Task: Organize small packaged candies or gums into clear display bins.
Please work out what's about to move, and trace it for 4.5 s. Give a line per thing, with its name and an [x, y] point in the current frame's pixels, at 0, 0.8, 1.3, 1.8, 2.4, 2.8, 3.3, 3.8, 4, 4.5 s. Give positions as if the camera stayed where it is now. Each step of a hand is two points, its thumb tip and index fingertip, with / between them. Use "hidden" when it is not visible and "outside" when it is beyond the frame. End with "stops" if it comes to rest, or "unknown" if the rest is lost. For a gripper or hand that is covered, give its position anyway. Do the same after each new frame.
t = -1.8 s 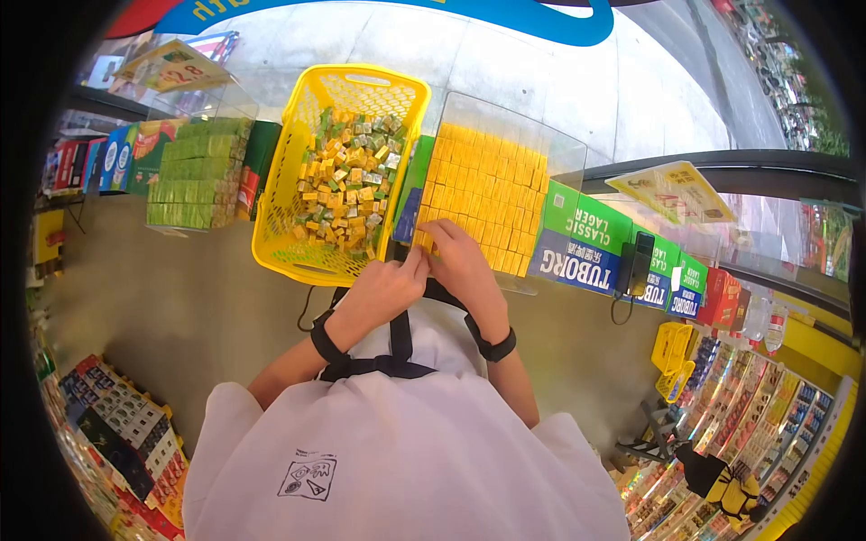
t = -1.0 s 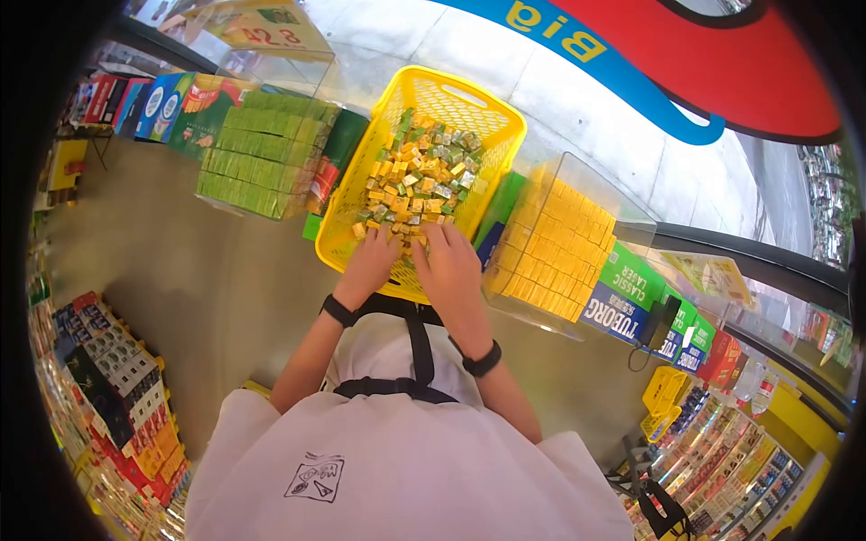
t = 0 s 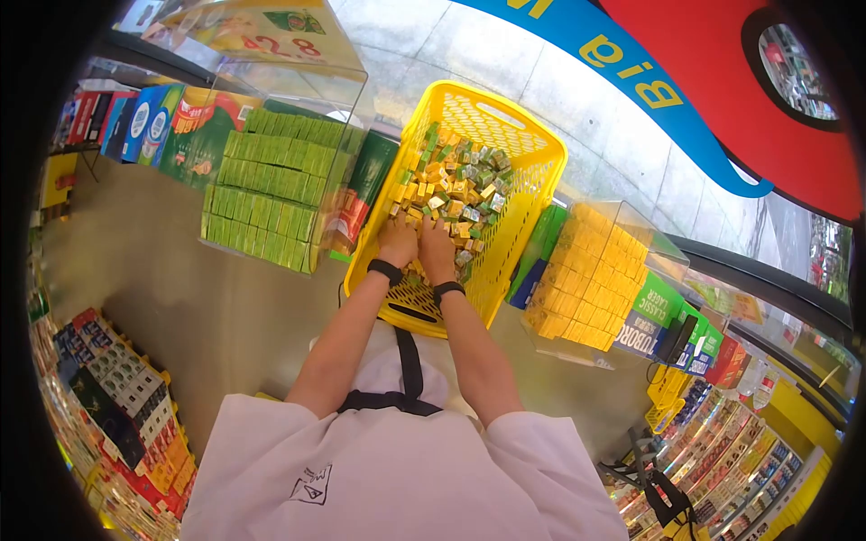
stack of yellow candy packets: hidden [433, 232] [435, 260] [450, 274] [487, 313] [596, 345] [572, 332] [564, 330] [566, 331] hidden
left hand: [411, 241]/[407, 227] [417, 224]/[423, 212] [428, 253]/[426, 235] [447, 271]/[436, 256] [489, 313]/[480, 295] [578, 347]/[580, 324] [556, 363]/[554, 339] [542, 356]/[545, 332] [539, 357]/[551, 333] [515, 332]/[534, 323]
right hand: [424, 237]/[426, 222] [435, 240]/[442, 218] [437, 270]/[443, 242] [450, 288]/[459, 256] [479, 332]/[494, 298] [588, 352]/[615, 328] [567, 341]/[581, 318] [560, 341]/[572, 318] [561, 342]/[573, 318] [575, 343]/[597, 320]

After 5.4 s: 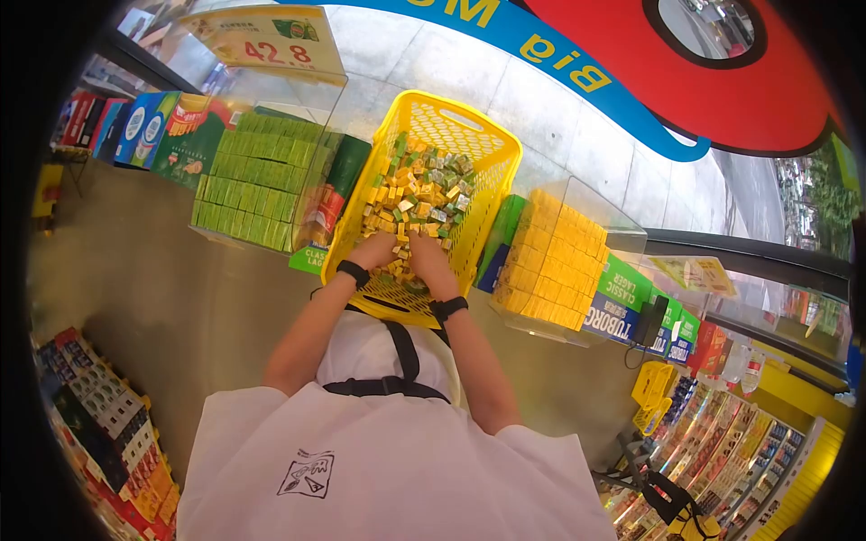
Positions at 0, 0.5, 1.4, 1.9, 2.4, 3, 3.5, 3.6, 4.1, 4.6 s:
stack of yellow candy packets: hidden hidden hidden [413, 230] [416, 228] [416, 243] [411, 244] [409, 245] [412, 252] [444, 271]
left hand: [392, 251]/[388, 248] [387, 253]/[387, 253] [388, 235]/[386, 232] [416, 217]/[397, 239] [422, 220]/[415, 213] [417, 248]/[421, 229] [406, 248]/[411, 232] [404, 248]/[409, 232] [409, 253]/[409, 233] [451, 278]/[455, 256]
right hand: [414, 251]/[412, 237] [406, 259]/[403, 230] [408, 244]/[409, 243] [409, 236]/[422, 232] [416, 234]/[427, 218] [414, 249]/[427, 241] [411, 254]/[418, 249] [409, 256]/[414, 249] [410, 270]/[416, 238] [446, 293]/[450, 260]

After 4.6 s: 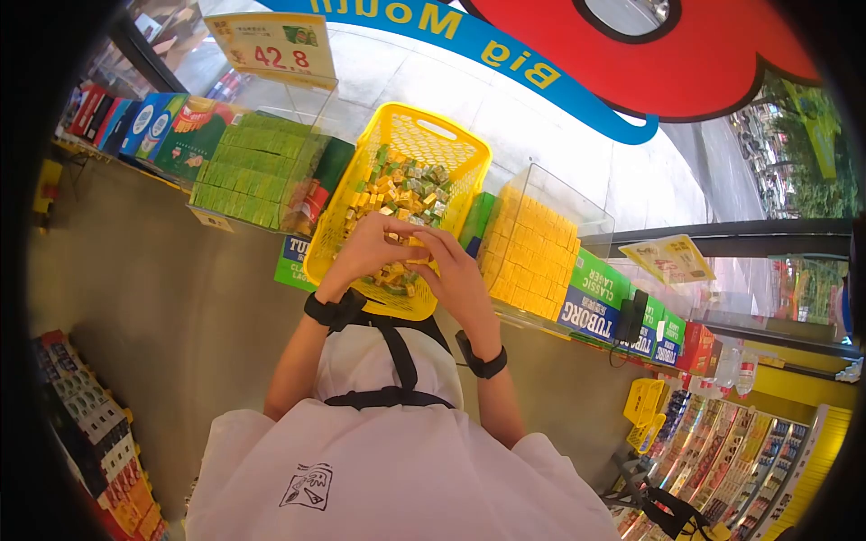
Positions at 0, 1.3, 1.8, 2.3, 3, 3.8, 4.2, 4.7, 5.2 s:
stack of yellow candy packets: [415, 243] [518, 293] [519, 294] hidden hidden hidden hidden hidden hidden
left hand: [422, 250]/[426, 233] [510, 330]/[513, 297] [508, 331]/[511, 298] [483, 309]/[493, 291] [375, 258]/[370, 256] [379, 248]/[383, 238] [384, 252]/[382, 245] stops
right hand: [417, 263]/[419, 229] [516, 302]/[523, 280] [515, 305]/[522, 281] [520, 299]/[534, 271] [410, 237]/[407, 225] [390, 266]/[386, 246] [389, 264]/[388, 249] [393, 259]/[395, 254] [393, 257]/[395, 251]

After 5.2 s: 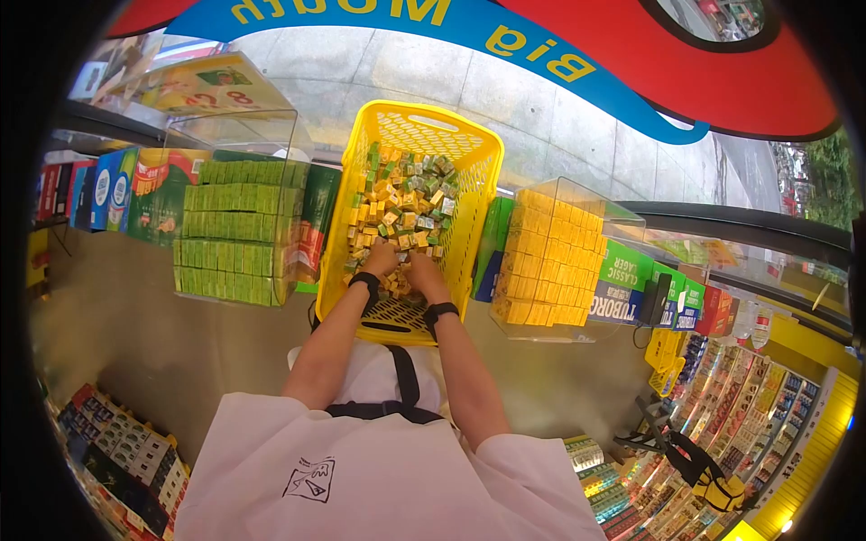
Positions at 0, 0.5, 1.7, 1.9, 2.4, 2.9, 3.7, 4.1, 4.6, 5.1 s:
stack of yellow candy packets: hidden hidden [405, 244] [409, 248] [407, 269] [403, 271] [464, 312] [594, 319] [563, 317] [563, 321]
left hand: [393, 257]/[395, 249] [393, 253]/[400, 246] [404, 241]/[403, 229] [406, 248]/[401, 234] [405, 262]/[402, 248] [404, 266]/[398, 242] [466, 311]/[465, 276] [586, 333]/[592, 304] [552, 333]/[564, 303] [547, 327]/[559, 314]
right hand: [406, 266]/[407, 257] [407, 266]/[410, 259] [413, 242]/[416, 229] [408, 253]/[413, 233] [401, 284]/[402, 252] [400, 289]/[401, 262] [460, 334]/[466, 301] [586, 329]/[605, 304] [559, 327]/[568, 306] [557, 328]/[567, 307]

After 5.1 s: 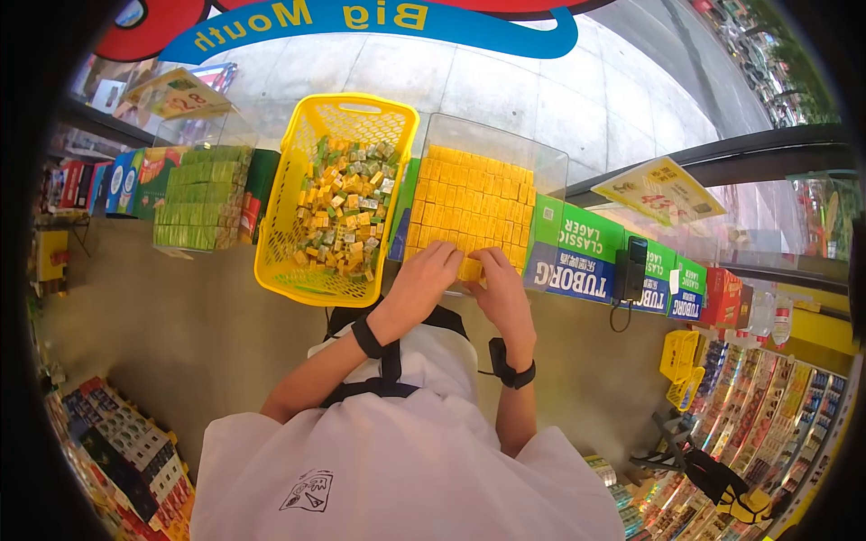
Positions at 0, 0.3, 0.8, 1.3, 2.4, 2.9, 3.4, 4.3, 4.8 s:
left hand: [446, 274]/[456, 256] [455, 280]/[460, 253] [451, 276]/[458, 254] [424, 266]/[450, 238] [312, 256]/[322, 243] [325, 246]/[335, 234] [335, 248]/[336, 244] [334, 249]/[332, 249] [330, 239]/[328, 240]
right hand: [469, 281]/[474, 254] [467, 280]/[474, 253] [469, 280]/[474, 253] [463, 280]/[473, 245] [329, 246]/[328, 240] [343, 255]/[349, 241] [349, 258]/[351, 247] [353, 250]/[353, 247] [356, 257]/[360, 257]

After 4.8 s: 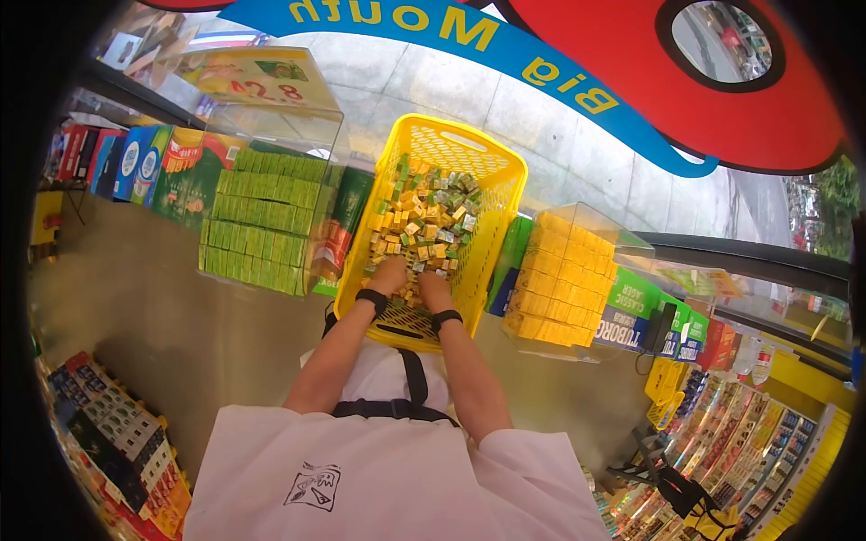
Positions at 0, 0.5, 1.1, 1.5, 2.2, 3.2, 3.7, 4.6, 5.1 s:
stack of yellow candy packets: hidden [426, 246] [427, 256] [426, 259] [423, 263] [421, 275] [433, 286] [602, 331] [585, 339]
left hand: [402, 269]/[397, 267] [421, 245]/[411, 255] [423, 252]/[422, 249] [422, 254]/[419, 246] [420, 258]/[420, 246] [425, 272]/[420, 261] [435, 285]/[432, 271] [593, 353]/[601, 330] [568, 348]/[577, 325]
right hand: [422, 285]/[426, 286] [425, 255]/[439, 233] [429, 261]/[439, 240] [431, 266]/[434, 244] [422, 267]/[434, 246] [424, 291]/[421, 264] [436, 304]/[435, 274] [598, 342]/[611, 320] [582, 347]/[590, 327]

